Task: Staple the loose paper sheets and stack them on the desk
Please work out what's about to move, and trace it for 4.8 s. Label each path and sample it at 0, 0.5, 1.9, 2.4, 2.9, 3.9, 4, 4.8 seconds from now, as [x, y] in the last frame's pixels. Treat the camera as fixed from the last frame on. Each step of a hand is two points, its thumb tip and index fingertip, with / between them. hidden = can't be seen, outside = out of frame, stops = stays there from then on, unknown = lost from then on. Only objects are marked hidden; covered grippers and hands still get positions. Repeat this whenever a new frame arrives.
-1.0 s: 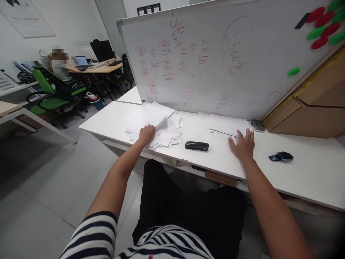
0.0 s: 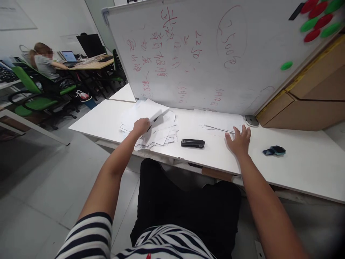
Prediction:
large white paper sheets: [151, 113] [147, 104] [167, 127] stops
small sheet with faint text: hidden hidden [136, 119] [132, 120] [139, 124] [141, 115] [142, 115] [131, 132]
left hand: [149, 122]/[148, 124] [143, 111]/[139, 113] [135, 122]/[132, 120] [130, 120]/[118, 118] [136, 125]/[125, 120] [132, 116]/[129, 112] [133, 117]/[129, 113] [122, 123]/[115, 124]

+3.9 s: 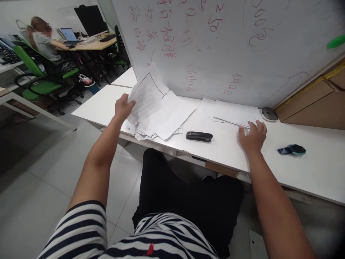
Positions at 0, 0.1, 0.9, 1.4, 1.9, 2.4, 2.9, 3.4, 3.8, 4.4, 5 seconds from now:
large white paper sheets: [173, 115] [173, 115] [173, 115] [173, 115] [173, 115] [169, 123] [159, 106] [144, 109] [148, 109] [150, 109] [213, 123]
small sheet with faint text: [144, 103] [146, 103] [134, 121] [111, 117] [109, 120] stops
left hand: [135, 103]/[131, 99] [136, 104]/[132, 100] [124, 111]/[117, 112] [97, 115]/[96, 119] [134, 122]/[133, 116] [140, 130]/[141, 124] [129, 119]/[130, 116] [122, 113]/[124, 117] [128, 116]/[128, 120] [132, 115]/[129, 113] [166, 139]/[175, 141]
right hand: [241, 128]/[247, 123] [241, 128]/[247, 123] [241, 129]/[247, 124] [241, 128]/[246, 124] [172, 146]/[175, 134] [172, 149]/[169, 144] [161, 124]/[152, 121] [159, 128]/[149, 127] [164, 127]/[156, 124] [156, 130]/[155, 125] [173, 137]/[172, 132]

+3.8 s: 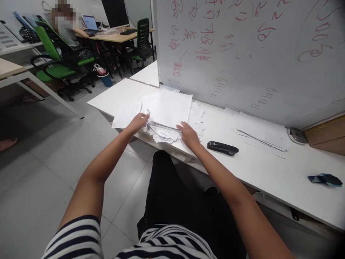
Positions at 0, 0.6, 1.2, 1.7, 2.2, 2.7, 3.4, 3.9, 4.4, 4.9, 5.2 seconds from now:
large white paper sheets: [170, 109] [171, 109] [251, 137] outside [259, 174] [249, 147] [241, 140] [237, 143] [231, 145] [231, 150] [263, 206]
left hand: [150, 114]/[147, 118] [155, 114]/[150, 111] [204, 149]/[213, 153] [244, 169]/[257, 175] [245, 146]/[251, 149] [228, 126]/[226, 110] [214, 131]/[208, 129] [215, 135]/[207, 124] [215, 140]/[210, 134] [218, 147]/[211, 143] [223, 145]/[221, 136]
right hand: [184, 132]/[176, 126] [176, 134]/[175, 127] [198, 144]/[196, 139] outside [312, 201]/[313, 180] [329, 170]/[323, 161] [309, 166]/[308, 156] [276, 168]/[267, 162] [269, 166]/[263, 161] [273, 184]/[267, 179] [303, 233]/[295, 228]

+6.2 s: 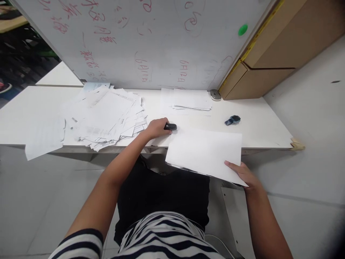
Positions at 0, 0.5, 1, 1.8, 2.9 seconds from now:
large white paper sheets: [205, 153] [204, 154] [200, 155] stops
left hand: [171, 133]/[167, 127] [174, 130]/[171, 125] [174, 131]/[169, 126] [175, 122]/[170, 127] [169, 109]/[171, 110]
right hand: [224, 161]/[222, 160] [223, 163]/[221, 161] [220, 162]/[219, 162] [217, 162]/[216, 162] [220, 164]/[220, 164]

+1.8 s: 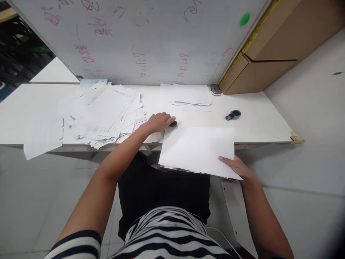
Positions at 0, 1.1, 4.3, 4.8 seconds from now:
black stapler: [171, 124] [163, 121] stops
stack of small stapled papers: [187, 96] [187, 96] [192, 89] [160, 67]
large white paper sheets: [199, 150] [200, 152] [216, 162] [203, 129]
left hand: [175, 117]/[170, 123] [170, 105]/[171, 105] [177, 93]/[175, 90] [141, 84]/[137, 82]
right hand: [218, 157]/[216, 157] [222, 158]/[221, 159] [239, 171]/[236, 171] unknown

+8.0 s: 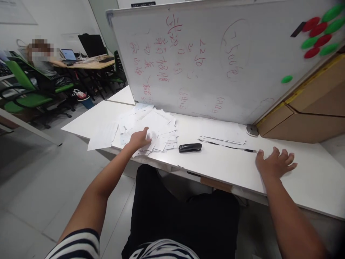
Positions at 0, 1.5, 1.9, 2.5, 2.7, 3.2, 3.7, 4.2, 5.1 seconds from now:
small blank white sheet: [148, 132] [249, 187] [269, 213] [259, 209] [260, 208] [257, 206] [257, 210] [220, 223] [214, 185]
small sheet with printed table: hidden [148, 128] [147, 128] [150, 125] [148, 123] [149, 124] [156, 121] [211, 182] [208, 191]
left hand: [151, 140]/[148, 129] [161, 133]/[158, 122] [159, 132]/[158, 126] [160, 133]/[159, 125] [157, 130]/[158, 122] [158, 134]/[159, 130] [152, 121]/[153, 119] [213, 209]/[221, 207] [187, 179]/[185, 170]
right hand: [263, 151]/[273, 145] [251, 211]/[253, 207] [265, 232]/[273, 246] [261, 229]/[263, 240] [262, 228]/[263, 235] [258, 229]/[261, 229] [259, 229]/[261, 233] [225, 202]/[220, 196] [227, 200]/[219, 194]

